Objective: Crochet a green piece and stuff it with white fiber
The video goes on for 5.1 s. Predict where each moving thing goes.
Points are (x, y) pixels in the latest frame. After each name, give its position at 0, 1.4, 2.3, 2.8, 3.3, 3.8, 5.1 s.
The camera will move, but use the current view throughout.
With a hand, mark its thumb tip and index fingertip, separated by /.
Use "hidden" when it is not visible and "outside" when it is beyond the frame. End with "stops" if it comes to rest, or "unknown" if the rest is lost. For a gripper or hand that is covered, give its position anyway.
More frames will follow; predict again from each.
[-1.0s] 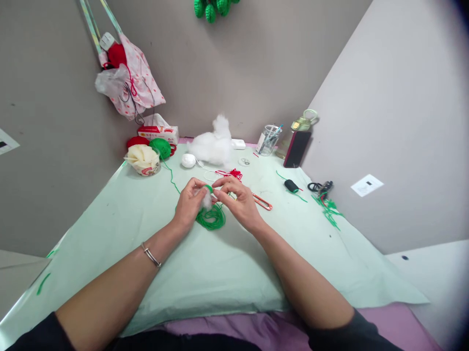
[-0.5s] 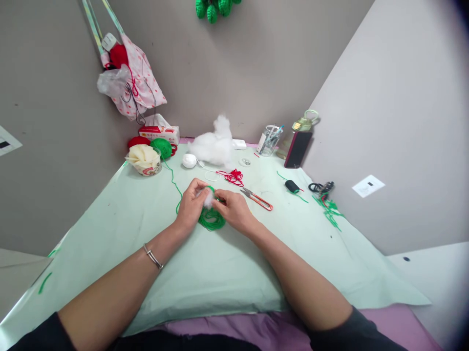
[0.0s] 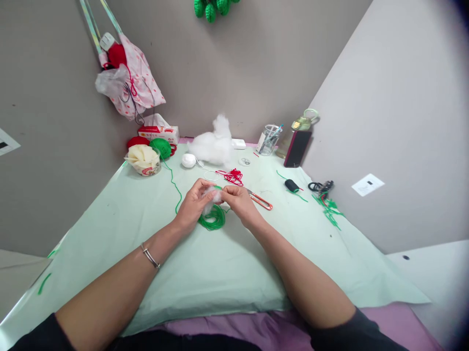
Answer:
small tuft of white fiber: (214, 197) (207, 194) (214, 201) (207, 200) (210, 205) stops
left hand: (221, 191)/(213, 188) (210, 189)/(204, 186) (218, 190)/(214, 189) (212, 188)/(205, 188) (217, 190)/(210, 188) (212, 190)/(207, 189) (213, 191)/(202, 188)
right hand: (218, 195)/(223, 203) (208, 200)/(210, 209) (214, 190)/(224, 201) (211, 197)/(211, 206) (216, 191)/(220, 201) (213, 196)/(216, 204) (213, 199)/(213, 204)

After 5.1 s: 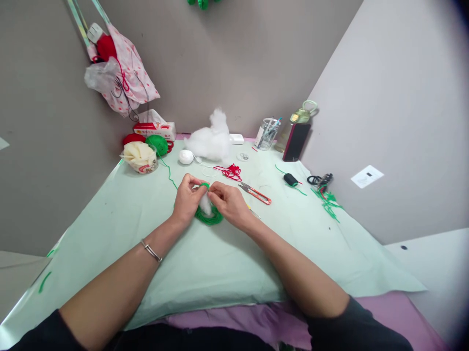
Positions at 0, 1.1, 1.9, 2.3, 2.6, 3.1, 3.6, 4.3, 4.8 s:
small tuft of white fiber: (206, 203) (217, 200) (215, 198) (213, 199) (213, 201) (214, 202) (210, 202) (206, 203) (212, 200)
left hand: (210, 187)/(199, 184) (218, 186)/(211, 187) (215, 187)/(212, 183) (214, 186)/(207, 185) (216, 186)/(209, 186) (216, 188)/(207, 187) (213, 186)/(210, 186) (214, 188)/(201, 185) (215, 186)/(206, 181)
right hand: (210, 194)/(211, 200) (217, 189)/(221, 195) (221, 181)/(227, 192) (218, 193)/(218, 192) (216, 191)/(220, 195) (217, 192)/(218, 196) (210, 188)/(220, 197) (207, 186)/(219, 197) (212, 186)/(219, 195)

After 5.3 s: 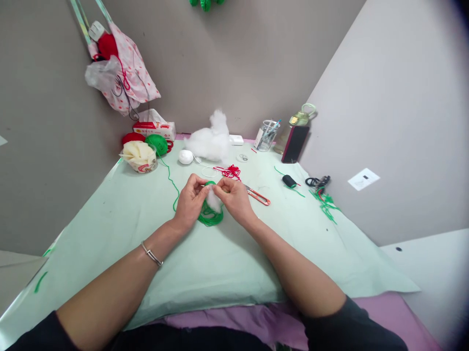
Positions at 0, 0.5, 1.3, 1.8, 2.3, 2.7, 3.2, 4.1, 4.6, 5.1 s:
small tuft of white fiber: (213, 201) (208, 203) (209, 194) (218, 197) (209, 198) (206, 187) (218, 190) (205, 193) (214, 195) (212, 193)
left hand: (213, 187)/(207, 186) (211, 188)/(206, 186) (208, 185)/(205, 185) (218, 187)/(209, 188) (213, 192)/(206, 187) (213, 187)/(207, 181) (216, 184)/(211, 184) (208, 196)/(208, 187) (211, 192)/(216, 190) (210, 191)/(210, 183)
right hand: (213, 186)/(219, 194) (212, 193)/(215, 201) (214, 192)/(216, 195) (220, 189)/(223, 194) (213, 194)/(214, 200) (212, 190)/(215, 194) (217, 191)/(221, 192) (210, 195)/(215, 203) (218, 183)/(225, 194) (217, 192)/(217, 197)

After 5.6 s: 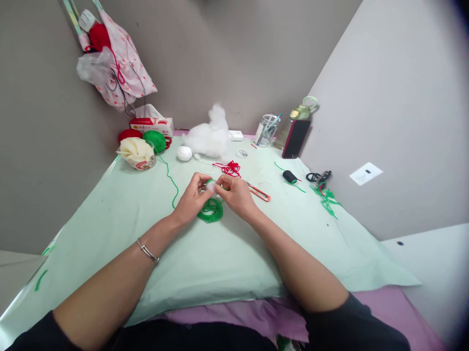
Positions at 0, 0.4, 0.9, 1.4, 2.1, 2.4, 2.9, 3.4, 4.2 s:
small tuft of white fiber: (212, 189) (214, 195) (208, 194) (210, 195) (203, 194) (204, 194) (209, 192) stops
left hand: (217, 188)/(211, 181) (216, 185)/(210, 183) (215, 185)/(207, 185) (218, 190)/(211, 186) (212, 188)/(208, 183) (213, 186)/(207, 184) (218, 187)/(210, 185) (214, 192)/(208, 184) (211, 180)/(205, 182)
right hand: (215, 187)/(220, 192) (215, 186)/(217, 193) (213, 185)/(218, 192) (213, 188)/(220, 197) (210, 195)/(210, 197) (210, 191)/(216, 194) (215, 186)/(221, 196) (206, 186)/(218, 196) (213, 189)/(220, 196)

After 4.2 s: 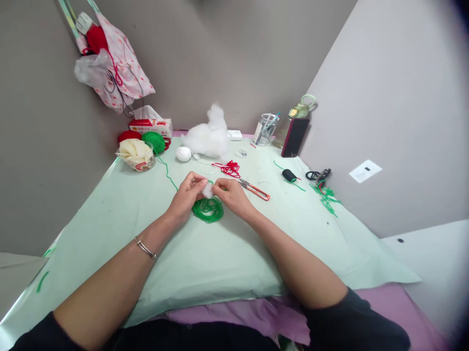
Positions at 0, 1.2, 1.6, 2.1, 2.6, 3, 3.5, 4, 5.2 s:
small green crochet piece: (210, 182) (210, 178) (206, 179) (206, 179) (206, 182) (207, 179) (207, 180) (207, 179) (201, 177)
right hand: (211, 188)/(219, 195) (210, 183)/(217, 194) (212, 181)/(219, 194) (208, 185)/(215, 192) (205, 180)/(217, 193) (212, 173)/(218, 191) (205, 181)/(214, 193) (209, 180)/(215, 192) (239, 191)/(234, 187)

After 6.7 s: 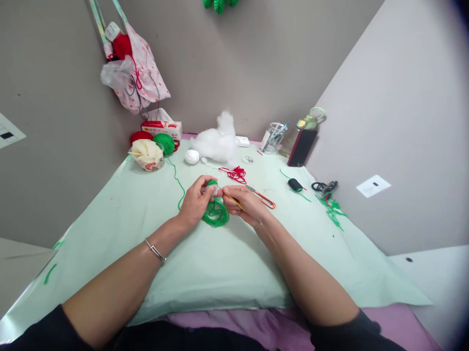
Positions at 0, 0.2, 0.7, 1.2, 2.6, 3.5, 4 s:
yellow-handled crochet hook: (237, 203) (236, 203) (233, 205) (225, 206) hidden hidden hidden
left hand: (216, 187)/(217, 182) (214, 188)/(216, 183) (209, 185)/(216, 181) (207, 177)/(210, 174) (216, 186)/(216, 183) (218, 186)/(213, 183) (225, 188)/(219, 185)
right hand: (223, 189)/(222, 199) (215, 197)/(219, 205) (216, 189)/(215, 199) (215, 191)/(210, 201) (216, 190)/(222, 199) (215, 194)/(220, 198) (222, 185)/(227, 195)

